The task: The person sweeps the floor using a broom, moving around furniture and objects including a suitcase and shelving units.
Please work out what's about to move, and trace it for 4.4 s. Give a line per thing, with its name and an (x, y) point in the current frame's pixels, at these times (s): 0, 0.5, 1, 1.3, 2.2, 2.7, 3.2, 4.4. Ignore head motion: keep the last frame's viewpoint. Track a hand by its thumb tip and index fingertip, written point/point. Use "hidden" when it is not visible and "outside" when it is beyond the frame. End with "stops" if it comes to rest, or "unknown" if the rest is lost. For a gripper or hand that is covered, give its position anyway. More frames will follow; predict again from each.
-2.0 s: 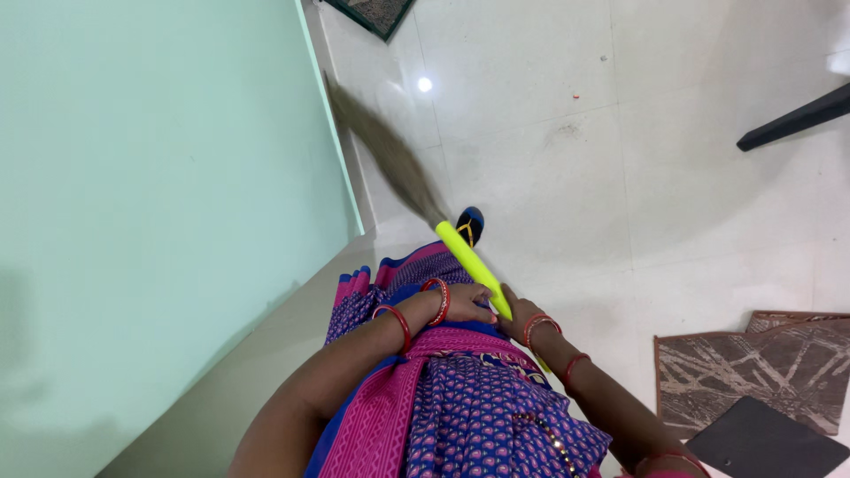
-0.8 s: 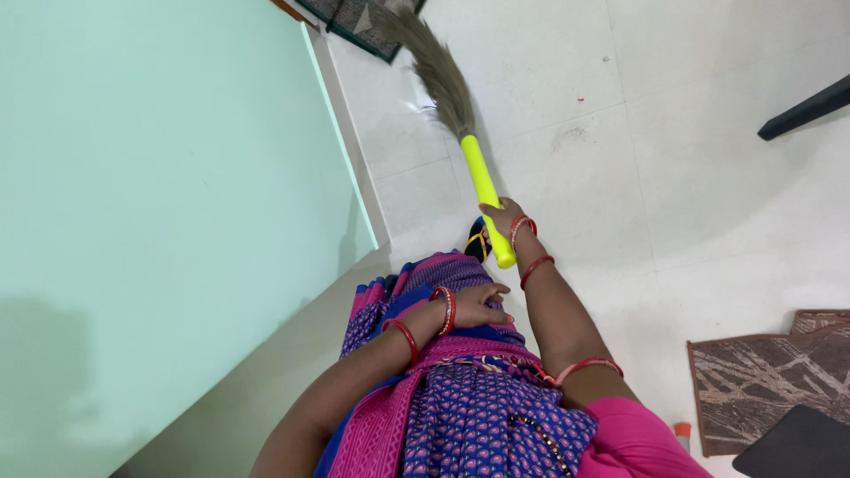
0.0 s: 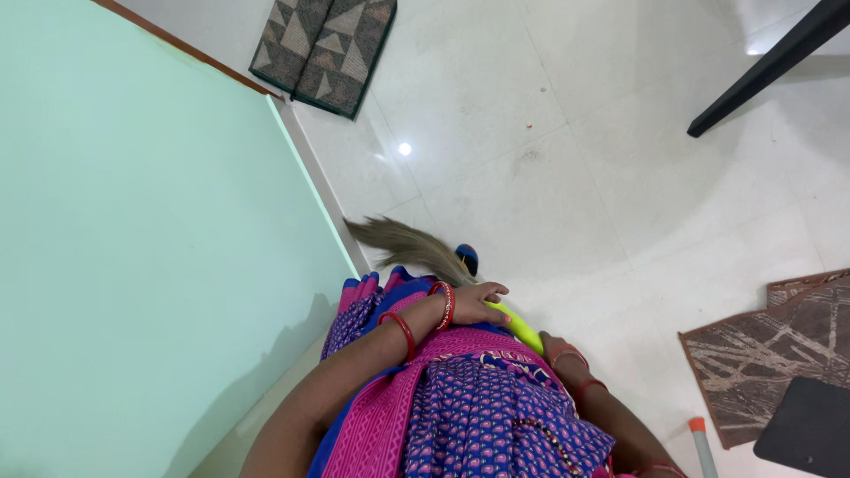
grass broom with neon yellow handle: (473, 287) (509, 147) (392, 100) (451, 91) (436, 323) (435, 139) outside (601, 200)
left hand: (506, 322)/(503, 290) (466, 258)/(474, 233) (407, 203)/(414, 192) (415, 205)/(429, 190) (381, 265)/(407, 259) (346, 162)/(362, 171) (345, 90)/(370, 95) (512, 166)/(514, 170)
right hand: (529, 347)/(535, 338) (509, 227)/(528, 224) (396, 167)/(415, 172) (434, 161)/(452, 169) (387, 297)/(385, 298) (360, 163)/(366, 172) (383, 63)/(405, 71) (549, 185)/(548, 189)

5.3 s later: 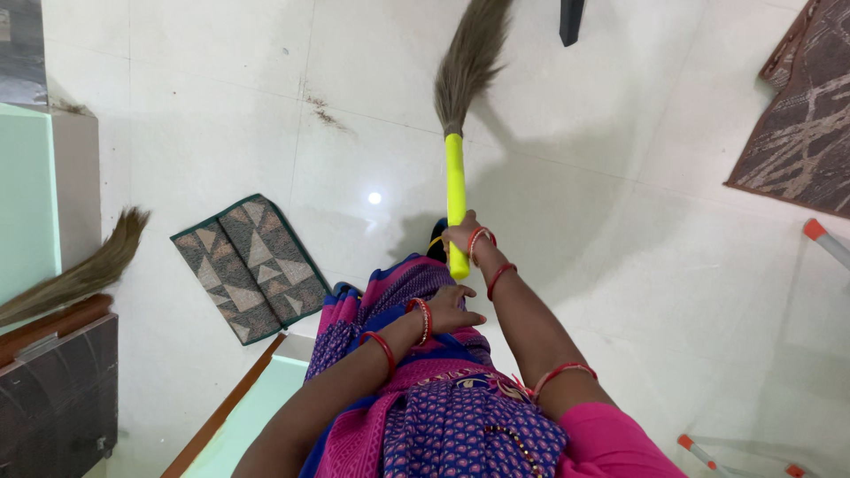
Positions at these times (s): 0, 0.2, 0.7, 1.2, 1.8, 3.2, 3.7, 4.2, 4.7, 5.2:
grass broom with neon yellow handle: (453, 137) (434, 134) (432, 196) (359, 257) (173, 160) (178, 108) (245, 107) (125, 93) (136, 124) (122, 39)
left hand: (482, 323)/(472, 295) (484, 323)/(473, 295) (459, 346)/(461, 314) (340, 348)/(355, 330) (238, 308)/(245, 276) (232, 173)/(268, 159) (227, 173)/(255, 167) (220, 203)/(247, 194) (197, 204)/(224, 197) (210, 197)/(236, 189)
right hand: (448, 236)/(465, 220) (448, 230)/(463, 208) (468, 328)/(484, 288) (359, 326)/(359, 329) (241, 252)/(250, 238) (272, 170)/(276, 131) (315, 141)/(323, 116) (217, 150)/(219, 117) (205, 140)/(210, 118) (222, 109)/(220, 73)

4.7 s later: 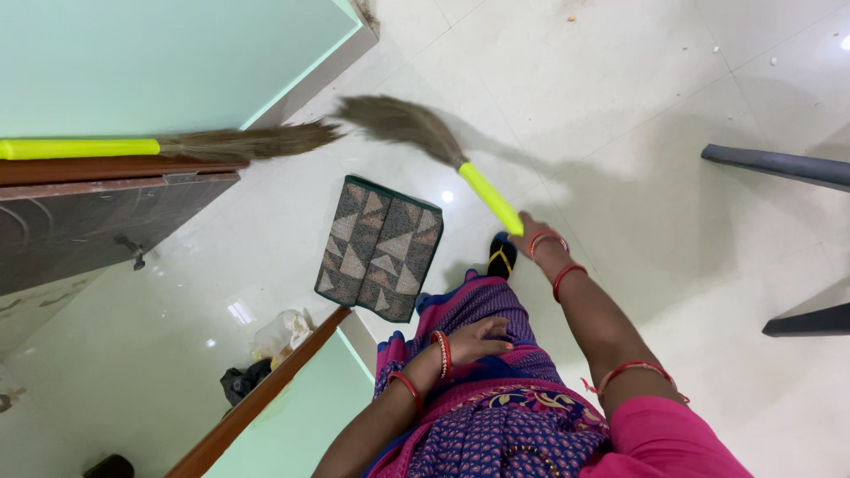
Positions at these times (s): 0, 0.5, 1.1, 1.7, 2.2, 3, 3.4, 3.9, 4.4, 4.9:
grass broom with neon yellow handle: (466, 169) (540, 134) (573, 261) (539, 32) (438, 54) (602, 12) (598, 138) outside (555, 117) (613, 383)
left hand: (511, 347)/(505, 320) (521, 346)/(516, 319) (540, 345)/(540, 309) (483, 209)/(496, 186) (465, 157)/(474, 144) (557, 106)/(555, 94) (575, 118)/(584, 106) (495, 109)/(535, 71) (500, 214)/(546, 224) (529, 376)/(548, 392)
right hand: (510, 238)/(521, 215) (563, 257)/(582, 226) (610, 366)/(629, 343) (533, 158)/(551, 156) (473, 132)/(489, 122) (594, 142)/(613, 131) (587, 235)/(605, 232) (532, 96)/(551, 102) (487, 240)/(517, 226) (486, 406)/(515, 407)

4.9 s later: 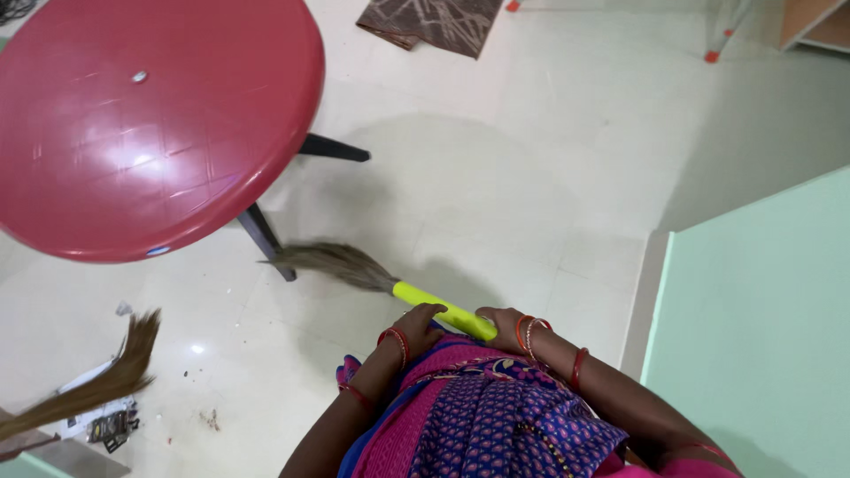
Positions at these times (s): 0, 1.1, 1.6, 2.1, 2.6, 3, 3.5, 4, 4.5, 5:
grass broom with neon yellow handle: (397, 288) (500, 192) (577, 125) (658, 158) (592, 74) (694, 50) (694, 38) outside outside outside
left hand: (441, 334)/(445, 309) (554, 196)/(560, 193) (568, 157)/(574, 160) (612, 99)/(607, 109) (651, 71)/(644, 81) (678, 35)/(672, 48) outside/(646, 9) outside outside outside
right hand: (484, 349)/(476, 319) (529, 248)/(532, 244) (573, 210)/(588, 200) (610, 183)/(623, 197) (616, 130)/(618, 125) (666, 105)/(686, 108) (653, 55)/(659, 65) (677, 3)/(686, 9) outside outside

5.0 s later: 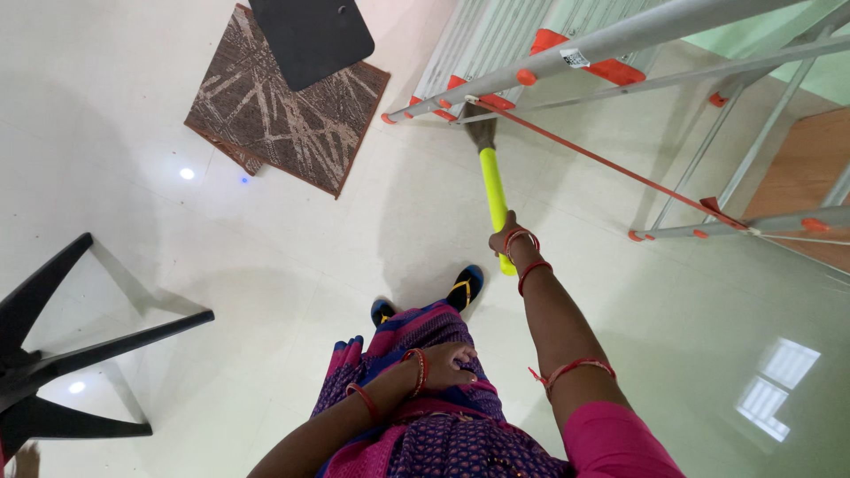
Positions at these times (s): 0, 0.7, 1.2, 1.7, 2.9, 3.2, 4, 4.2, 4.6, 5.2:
grass broom with neon yellow handle: (487, 151) (415, 311) (369, 383) (586, 464) outside outside outside outside outside outside
left hand: (475, 381)/(474, 354) (432, 441)/(442, 407) outside outside outside outside outside outside outside outside
right hand: (499, 244)/(508, 219) (453, 403)/(460, 363) (438, 461)/(444, 438) outside outside outside outside outside outside outside

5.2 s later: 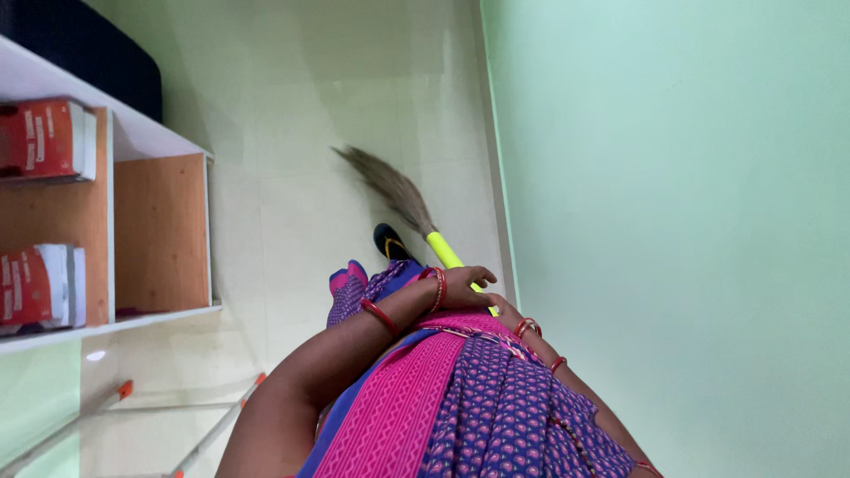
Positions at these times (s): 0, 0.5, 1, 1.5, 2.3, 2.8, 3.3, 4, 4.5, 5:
grass broom with neon yellow handle: (433, 236) (442, 176) (435, 83) (460, 40) (442, 18) outside outside outside outside (377, 28)
left hand: (492, 303)/(490, 280) (452, 203)/(455, 188) (449, 139)/(450, 134) (471, 59)/(466, 62) (496, 3)/(496, 8) outside outside outside outside outside
right hand: (473, 314)/(478, 289) (454, 236)/(466, 229) (475, 167)/(483, 149) (490, 98)/(494, 94) (490, 69)/(499, 74) outside/(492, 5) outside outside outside (428, 57)/(431, 51)

